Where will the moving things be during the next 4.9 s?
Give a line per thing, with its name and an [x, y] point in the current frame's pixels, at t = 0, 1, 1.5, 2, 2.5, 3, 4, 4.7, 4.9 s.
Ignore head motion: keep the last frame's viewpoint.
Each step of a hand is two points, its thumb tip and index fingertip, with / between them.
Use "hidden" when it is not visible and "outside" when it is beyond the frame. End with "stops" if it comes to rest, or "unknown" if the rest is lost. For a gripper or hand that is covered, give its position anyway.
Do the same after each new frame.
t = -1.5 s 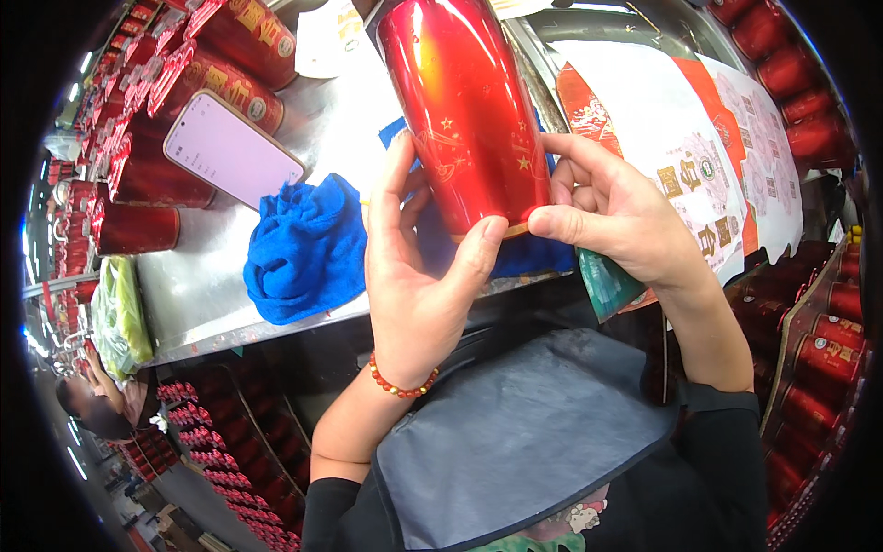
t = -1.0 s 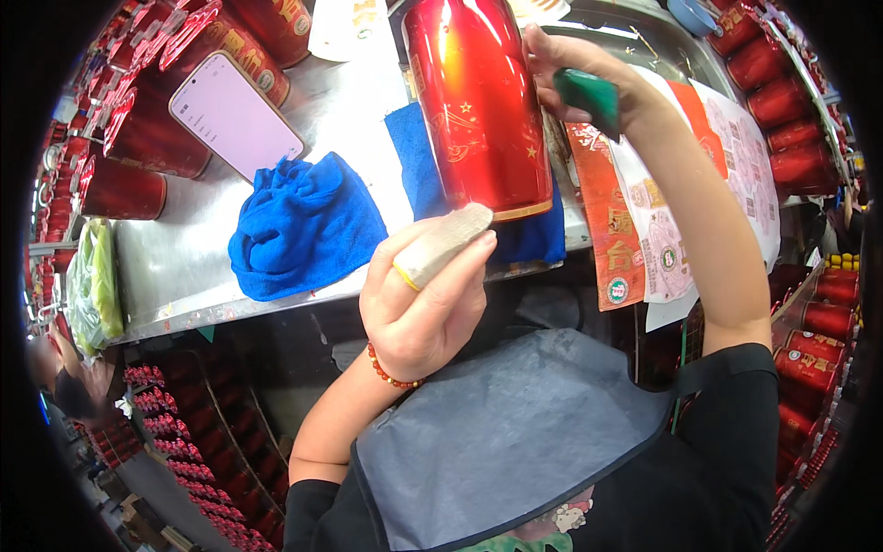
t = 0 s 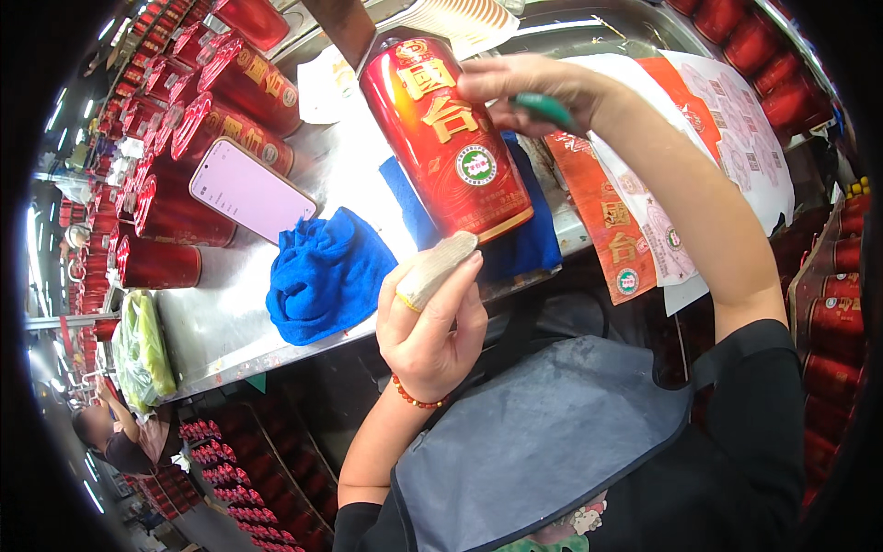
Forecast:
green plastic scraper: [546, 110] [536, 111] [542, 125] [601, 225] [591, 259] [595, 267] [610, 264] [603, 265] [595, 270]
left hand: [462, 279]/[477, 256] [464, 279]/[479, 253] [475, 266]/[433, 213] [470, 250]/[403, 185] [477, 240]/[410, 168] [469, 247]/[412, 181] [447, 283]/[424, 238] [437, 284]/[429, 248] [453, 290]/[460, 260]
right hand: [443, 93]/[448, 93] [441, 85]/[447, 100] [443, 94]/[447, 110] [509, 193]/[491, 143] [510, 220]/[493, 163] [514, 228]/[501, 174] [525, 227]/[508, 172] [519, 228]/[507, 174] [515, 231]/[502, 176]

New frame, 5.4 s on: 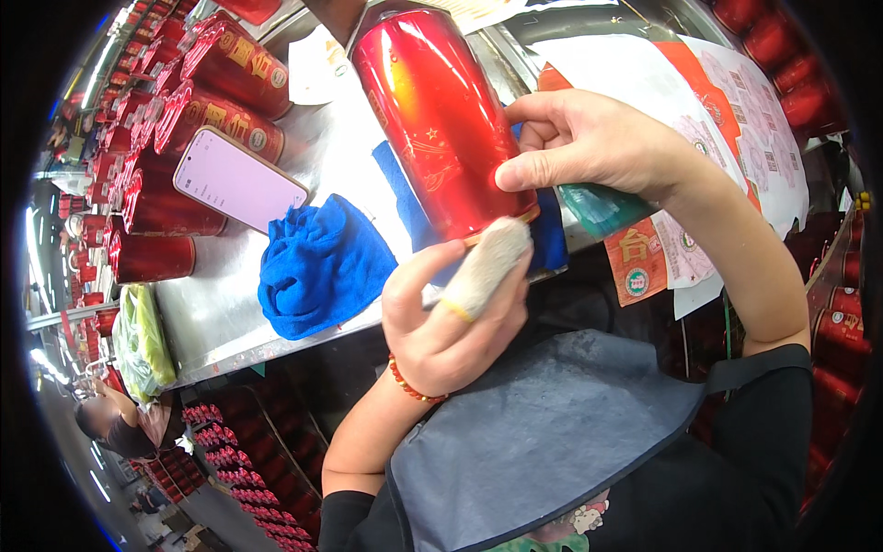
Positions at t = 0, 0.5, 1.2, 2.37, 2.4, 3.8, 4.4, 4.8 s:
green plastic scraper: [603, 207] [547, 101] [552, 119] [563, 113] [562, 112] [572, 109] [535, 89] [536, 98]
left hand: [494, 284]/[518, 260] [486, 289]/[498, 258] [485, 238]/[405, 168] [488, 231]/[405, 157] [489, 231]/[405, 156] [525, 285]/[533, 266] [497, 290]/[520, 262] [492, 283]/[515, 255]
right hand: [498, 183]/[484, 147] [442, 91]/[454, 96] [427, 100]/[440, 87] [444, 80]/[466, 89] [445, 79]/[467, 89] [467, 60]/[477, 86] [417, 51]/[446, 73] [406, 88]/[445, 75]

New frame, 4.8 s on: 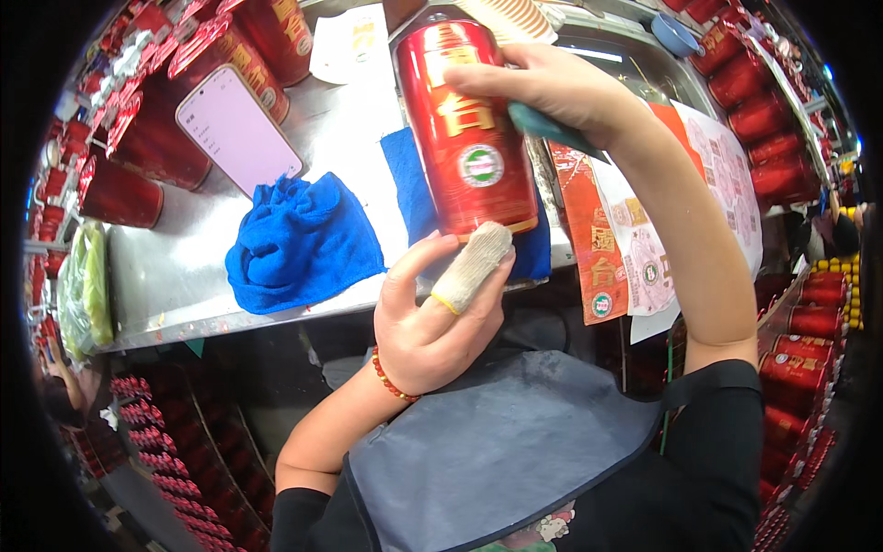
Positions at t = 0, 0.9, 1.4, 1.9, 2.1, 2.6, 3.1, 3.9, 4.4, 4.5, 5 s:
green plastic scraper: [552, 128] [538, 128] [507, 130] [596, 165] [595, 241] [584, 276] [591, 270] [585, 260] [584, 260] stops
left hand: [476, 286]/[510, 260] [457, 275]/[481, 249] [484, 273]/[509, 245] [455, 238]/[434, 185] [451, 251]/[429, 207] [474, 247]/[457, 193] [467, 254]/[459, 208] [440, 278]/[481, 266] [481, 238]/[413, 144] [487, 237]/[410, 142] [483, 235]/[407, 138]
right hand: [450, 86]/[472, 88] [448, 86]/[467, 79] [426, 87]/[463, 77] [522, 99]/[505, 84] [518, 185]/[508, 139] [505, 240]/[495, 155] [508, 228]/[503, 154] [506, 213]/[489, 165] [507, 212]/[488, 167] [507, 212]/[488, 169] [498, 218]/[491, 161]

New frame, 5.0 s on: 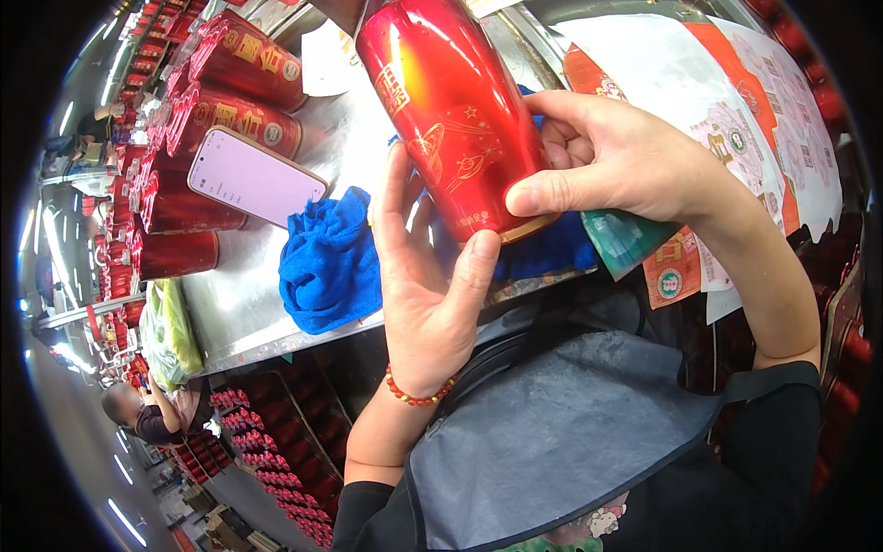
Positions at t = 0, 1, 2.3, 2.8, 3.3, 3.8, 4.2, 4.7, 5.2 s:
red bottle with gold decals: [455, 117] [458, 120] [457, 113] [455, 114] [467, 117] [478, 114] [477, 117] [465, 110] [458, 119]
green plastic scraper: [624, 240] [637, 246] [638, 232] [634, 234] [645, 228] [641, 223] [645, 223] [574, 81] [601, 68]
left hand: [498, 234]/[396, 145] [472, 287]/[469, 255] [490, 282]/[520, 263] [474, 285]/[512, 267] [504, 303]/[505, 267] [512, 304]/[516, 271] [541, 307]/[562, 282] [506, 278]/[538, 258] [513, 239]/[457, 186]
right hand: [513, 211]/[506, 137] [533, 218]/[515, 138] [528, 195]/[515, 152] [524, 199]/[518, 156] [537, 196]/[517, 141] [541, 189]/[518, 134] [544, 187]/[519, 140] [456, 50]/[482, 82] [449, 44]/[492, 54]

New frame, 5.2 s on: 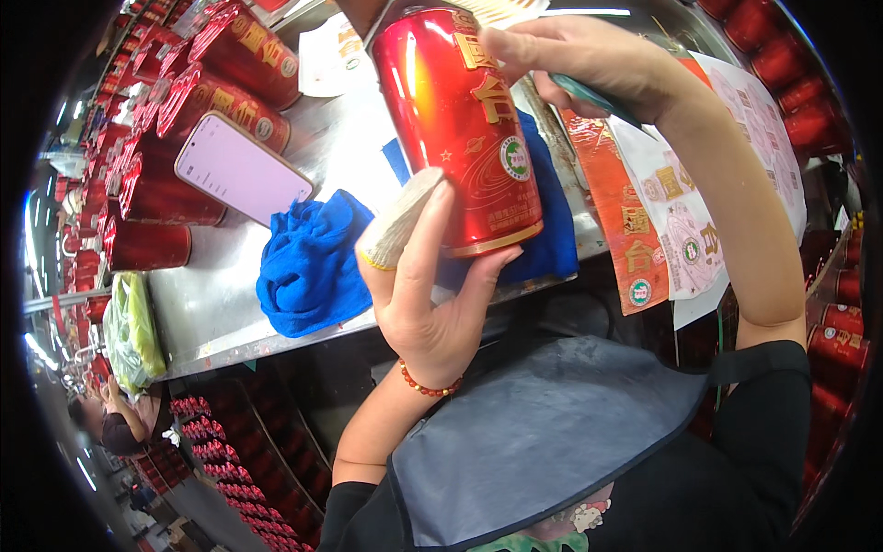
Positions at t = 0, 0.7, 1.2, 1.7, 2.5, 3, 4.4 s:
green plastic scraper: [593, 97] [551, 136] [551, 131] [543, 134] [603, 130] [578, 136] [597, 104]
left hand: [500, 248]/[457, 193] [517, 284]/[555, 255] [500, 286]/[537, 258] [471, 294]/[506, 273] [478, 262]/[442, 214] [517, 281]/[554, 249] [484, 250]/[424, 180]
right hand: [466, 60]/[491, 73] [423, 116]/[445, 87] [424, 117]/[443, 93] [423, 121]/[442, 95] [491, 98]/[493, 78] [469, 111]/[468, 100] [497, 54]/[497, 75]

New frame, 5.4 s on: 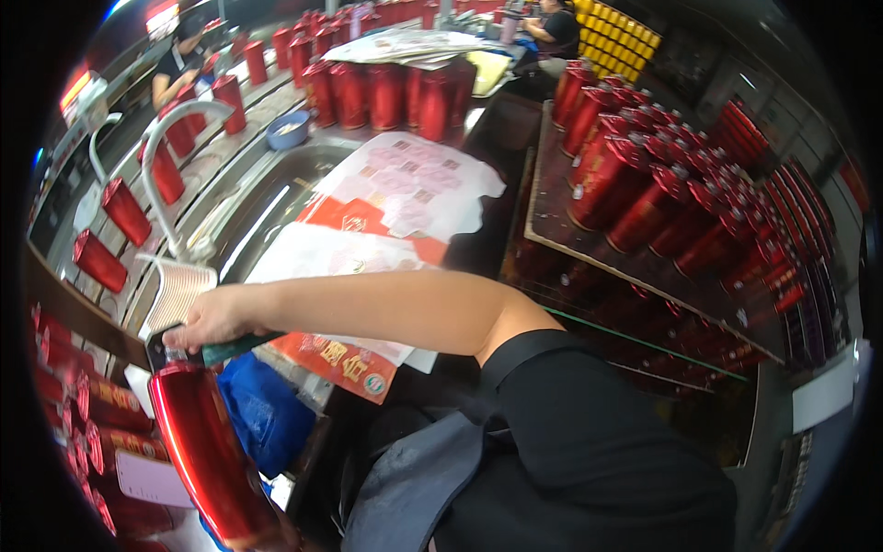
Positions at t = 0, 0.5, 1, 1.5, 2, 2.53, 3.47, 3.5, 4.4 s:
red bottle with gold decals: [207, 448] [668, 347] [734, 264] hidden hidden hidden hidden hidden hidden
green plastic scraper: [235, 349] [760, 369] [746, 253] [769, 138] [169, 110] [72, 270] [153, 328] [171, 326] [343, 237]
plain red bottle: hidden hidden hidden hidden hidden hidden [137, 441] [155, 436] [218, 407]
left hand: [218, 534]/[193, 455] [405, 534]/[349, 369] [381, 512]/[354, 405] [357, 495]/[340, 432] [291, 510]/[266, 506] [309, 502]/[275, 499] [205, 433]/[117, 396] [207, 424]/[137, 397] [191, 415]/[185, 398]
right hand: [157, 352]/[192, 366] [750, 273]/[745, 267] [753, 230]/[761, 231] [775, 86]/[775, 79] [123, 129]/[133, 105] [54, 302]/[41, 268] [114, 369]/[123, 356] [129, 363]/[135, 358] [305, 268]/[295, 253]

